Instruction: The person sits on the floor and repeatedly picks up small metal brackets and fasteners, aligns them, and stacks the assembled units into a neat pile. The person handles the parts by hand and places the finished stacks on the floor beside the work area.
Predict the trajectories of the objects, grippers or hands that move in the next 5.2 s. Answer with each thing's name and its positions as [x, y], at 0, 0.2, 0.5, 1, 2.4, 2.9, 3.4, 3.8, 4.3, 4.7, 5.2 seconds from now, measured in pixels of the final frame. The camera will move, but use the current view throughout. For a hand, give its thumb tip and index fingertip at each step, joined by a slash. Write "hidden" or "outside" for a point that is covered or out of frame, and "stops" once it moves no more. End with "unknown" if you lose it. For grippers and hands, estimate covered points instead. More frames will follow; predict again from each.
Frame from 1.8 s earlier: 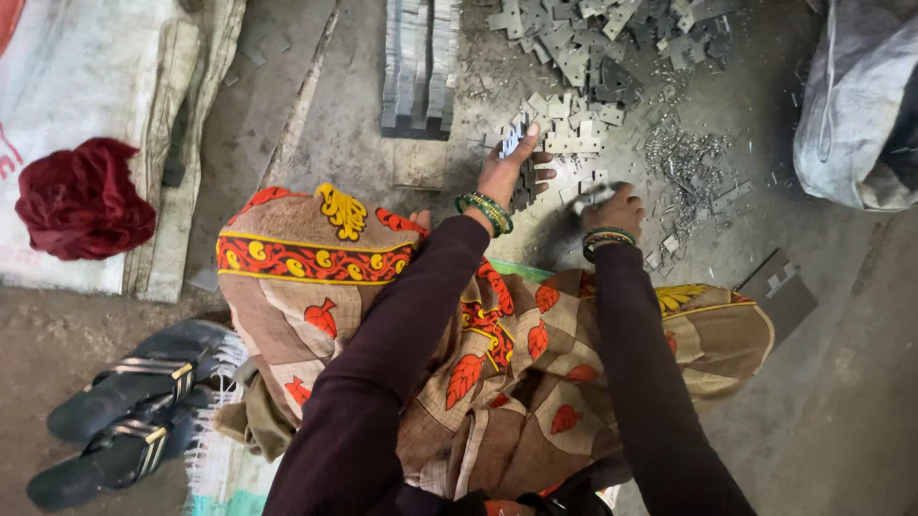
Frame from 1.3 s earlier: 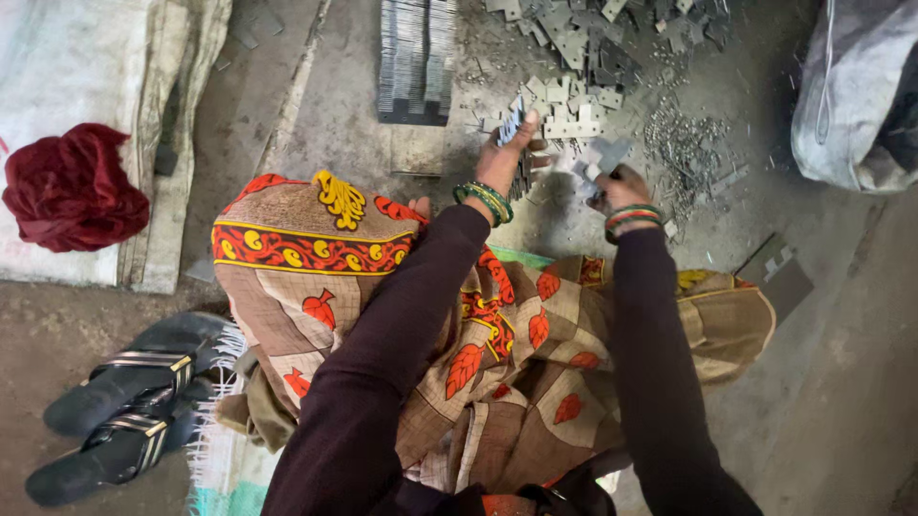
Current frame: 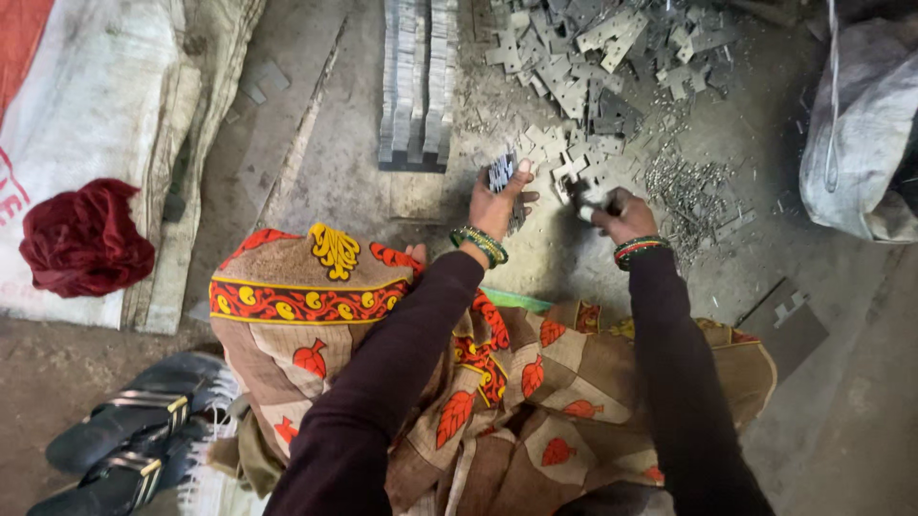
thick stack of notched metal plates: [506, 183] [510, 178] [505, 169] [494, 163] [517, 170] [516, 170] [529, 170] [528, 176] [526, 172] stops
left hand: [524, 165]/[515, 161] [530, 168]/[509, 161] [522, 157]/[514, 153] [505, 146]/[500, 143] [532, 156]/[528, 152] [531, 156]/[524, 150] [532, 154]/[543, 148] [535, 155]/[538, 153] [533, 158]/[516, 150] [513, 138]/[548, 140] [517, 147]/[543, 143]
right hand: [590, 211]/[600, 198] [578, 197]/[585, 179] [593, 187]/[612, 165] [584, 204]/[609, 186] [639, 161]/[636, 136] [639, 151]/[635, 124] [609, 175]/[641, 143] [633, 142]/[630, 134] [616, 201]/[629, 179] [597, 199]/[613, 171] [599, 167]/[615, 141]

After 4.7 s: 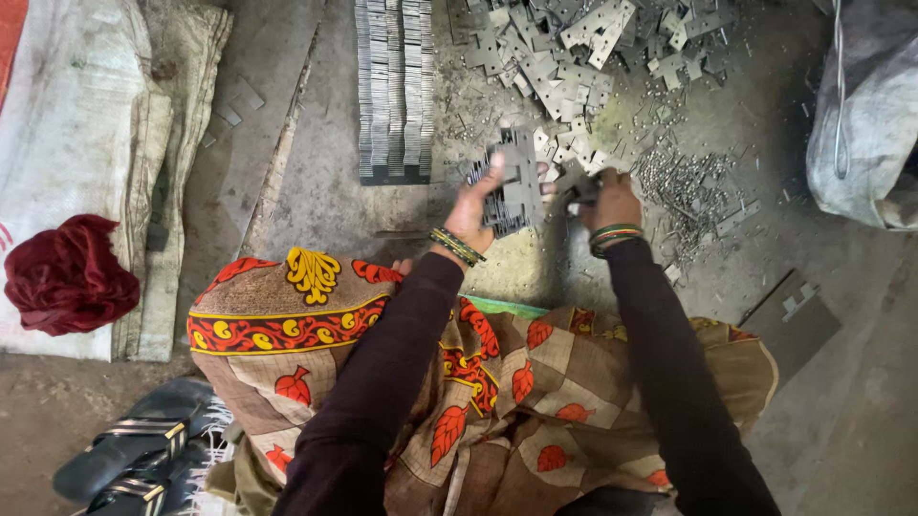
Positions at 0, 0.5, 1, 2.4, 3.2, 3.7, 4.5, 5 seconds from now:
thick stack of notched metal plates: [509, 182] [508, 181] [513, 195] [471, 143] [449, 153] [424, 203] [487, 211] [507, 211]
left hand: [489, 156]/[527, 154] [494, 164]/[523, 156] [512, 169]/[529, 170] [465, 136]/[461, 121] [411, 145]/[430, 121] [375, 202]/[407, 172] [471, 191]/[488, 180] [481, 206]/[504, 188]
right hand: [588, 205]/[602, 176] [586, 175]/[602, 147] [594, 137]/[588, 129] [583, 173]/[584, 152] [480, 226]/[497, 214] [573, 222]/[580, 231] [556, 209]/[543, 200] [508, 252]/[532, 201]

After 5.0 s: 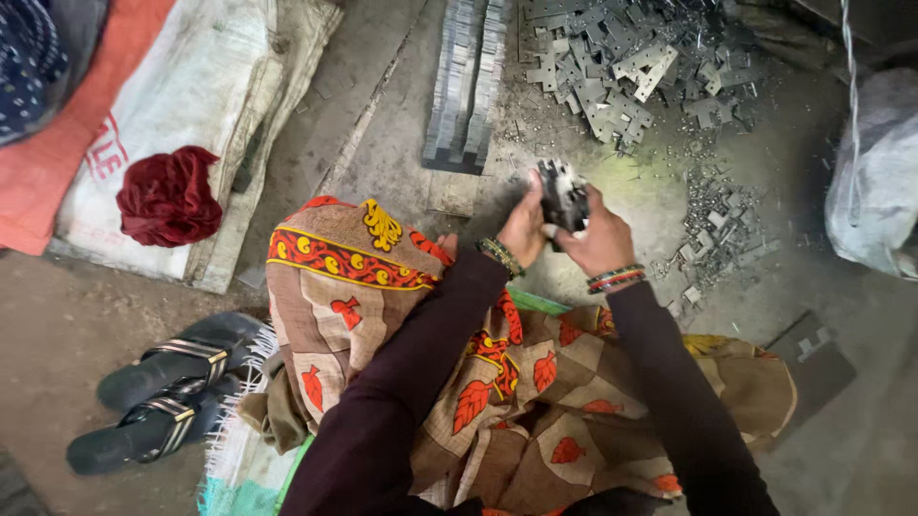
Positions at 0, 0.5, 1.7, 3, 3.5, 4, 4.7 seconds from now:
thick stack of notched metal plates: [562, 196] [568, 220] [553, 222] [464, 173] stops
large tapered metal plate with holes: [645, 69] [645, 69] [645, 69] [645, 69] [645, 69] [645, 69] [645, 104]
left hand: [543, 184]/[561, 180] [541, 247]/[544, 195] [448, 136]/[461, 91] [410, 141]/[420, 144] [443, 124]/[421, 116] [562, 201]/[555, 177] [589, 363]/[623, 343]
right hand: [559, 230]/[587, 188] [567, 254]/[606, 207] [561, 244]/[581, 199] [473, 200]/[492, 143] [481, 187]/[506, 139] [531, 57]/[556, 12] [581, 196]/[580, 145]

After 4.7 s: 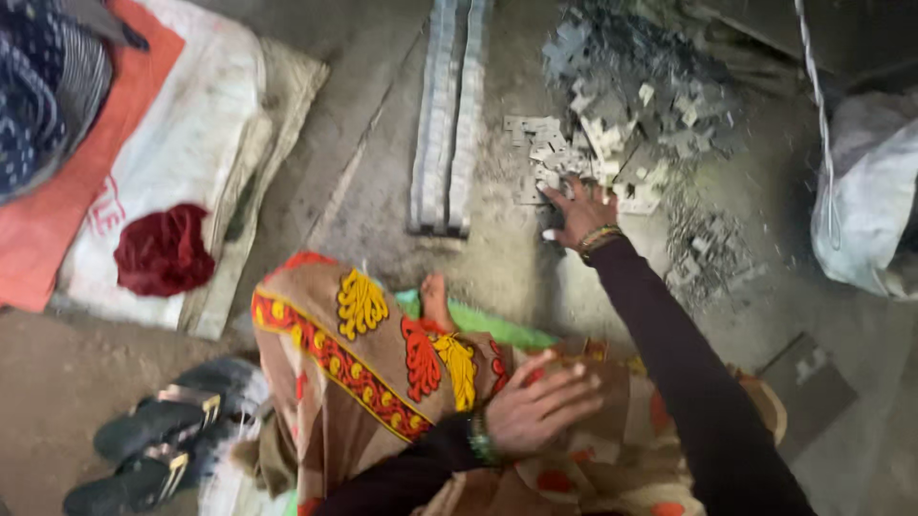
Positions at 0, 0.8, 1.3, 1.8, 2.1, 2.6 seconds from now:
thin bunch of notched metal plates: hidden [465, 195] [486, 184] [526, 222] [518, 206] [501, 232]
large tapered metal plate with holes: [605, 146] [637, 167] [637, 167] [637, 167] hidden hidden
left hand: [562, 414]/[593, 392] [487, 191]/[482, 180] [496, 185]/[504, 181] [509, 190]/[519, 213] [524, 209]/[521, 209] [519, 231]/[515, 225]
right hand: [554, 237]/[548, 188] [556, 177]/[558, 166] [544, 171]/[560, 144] [565, 169]/[558, 141] [587, 212]/[590, 182] [603, 265]/[611, 237]

